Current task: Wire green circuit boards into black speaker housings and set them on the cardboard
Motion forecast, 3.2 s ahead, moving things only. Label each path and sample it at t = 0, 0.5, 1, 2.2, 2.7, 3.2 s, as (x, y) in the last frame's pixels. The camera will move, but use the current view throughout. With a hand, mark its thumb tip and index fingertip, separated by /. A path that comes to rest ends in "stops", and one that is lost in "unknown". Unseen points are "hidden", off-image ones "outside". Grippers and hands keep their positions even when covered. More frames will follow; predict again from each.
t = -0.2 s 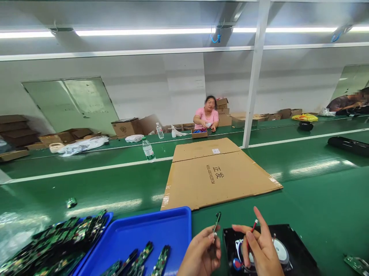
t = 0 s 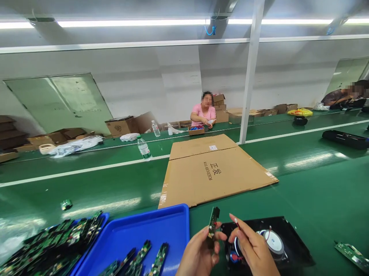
green circuit board: (213, 226) (219, 232) (225, 237) (224, 239) (226, 242) (228, 246)
left hand: (210, 227)/(219, 225) (220, 236)/(221, 231) (227, 249)/(227, 238) (227, 244)/(230, 245) unknown
right hand: (238, 229)/(231, 219) (235, 233)/(231, 237) (235, 238)/(232, 242) (236, 239)/(230, 248) (234, 238)/(227, 244) (241, 251)/(234, 250)

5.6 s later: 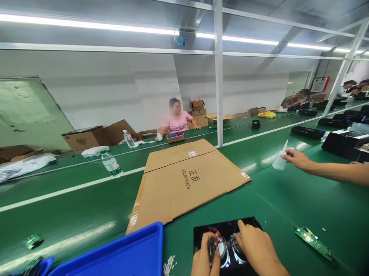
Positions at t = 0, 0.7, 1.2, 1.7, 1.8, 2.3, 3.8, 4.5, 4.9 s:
green circuit board: hidden (209, 246) (207, 243) (203, 240) (205, 239) (206, 246) (200, 244) (205, 242) (212, 245)

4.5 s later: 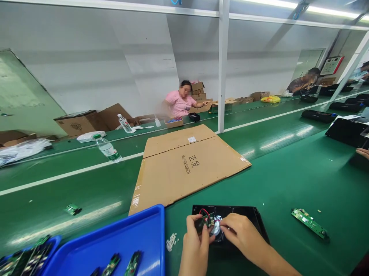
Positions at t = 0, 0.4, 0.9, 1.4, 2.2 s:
green circuit board: (205, 224) (212, 227) (209, 228) (210, 229) (203, 226)
left hand: (208, 218)/(200, 219) (214, 224)/(206, 225) (214, 224)/(210, 226) (213, 225)/(212, 225) (206, 225)/(203, 221)
right hand: (223, 225)/(219, 231) (226, 226)/(226, 234) (221, 227)/(226, 239) (223, 226)/(214, 223) (235, 257)/(218, 211)

